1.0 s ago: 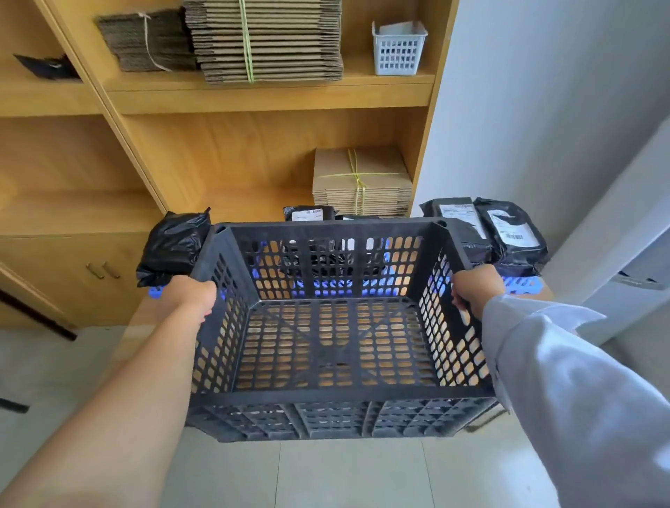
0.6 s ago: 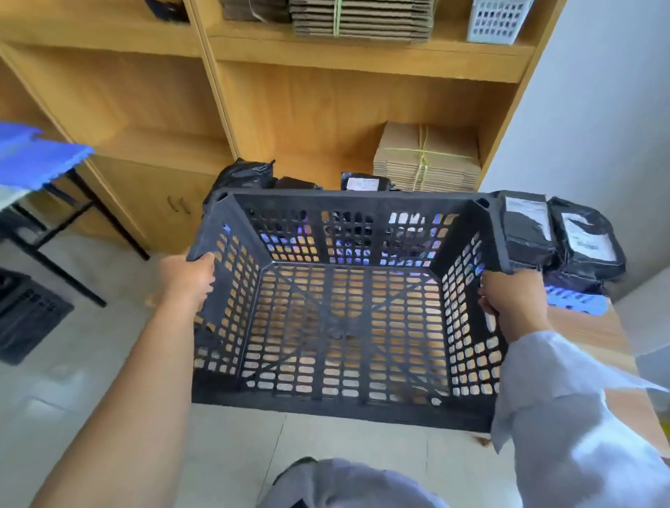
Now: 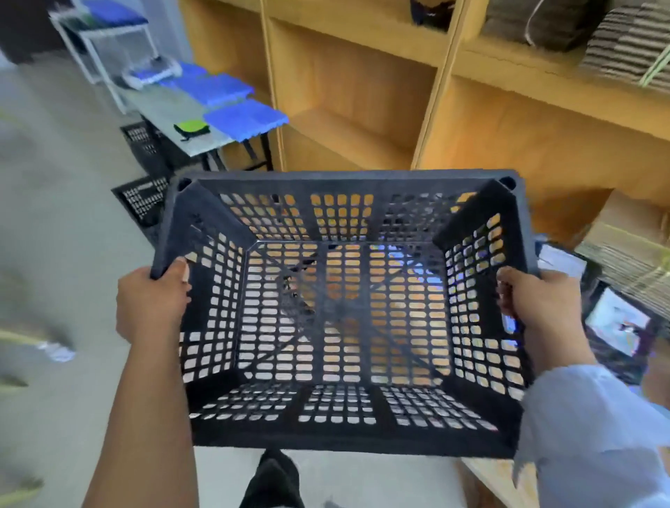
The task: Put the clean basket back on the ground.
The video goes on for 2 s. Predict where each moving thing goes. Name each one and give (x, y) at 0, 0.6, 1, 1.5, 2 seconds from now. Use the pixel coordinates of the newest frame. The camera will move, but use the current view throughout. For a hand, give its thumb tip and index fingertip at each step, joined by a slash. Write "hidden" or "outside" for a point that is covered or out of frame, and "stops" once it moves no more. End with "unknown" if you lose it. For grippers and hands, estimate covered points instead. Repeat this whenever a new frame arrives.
black plastic crate: (341, 310) (198, 180) (238, 201) (291, 232) (321, 231)
left hand: (177, 257)/(182, 280) (63, 166)/(70, 181) (150, 197)/(153, 202) (233, 242)/(238, 245) (276, 255)/(280, 255)
right hand: (500, 273)/(500, 283) (307, 147)/(309, 150) (310, 176)/(311, 181) (341, 202)/(347, 206) (361, 200)/(366, 203)

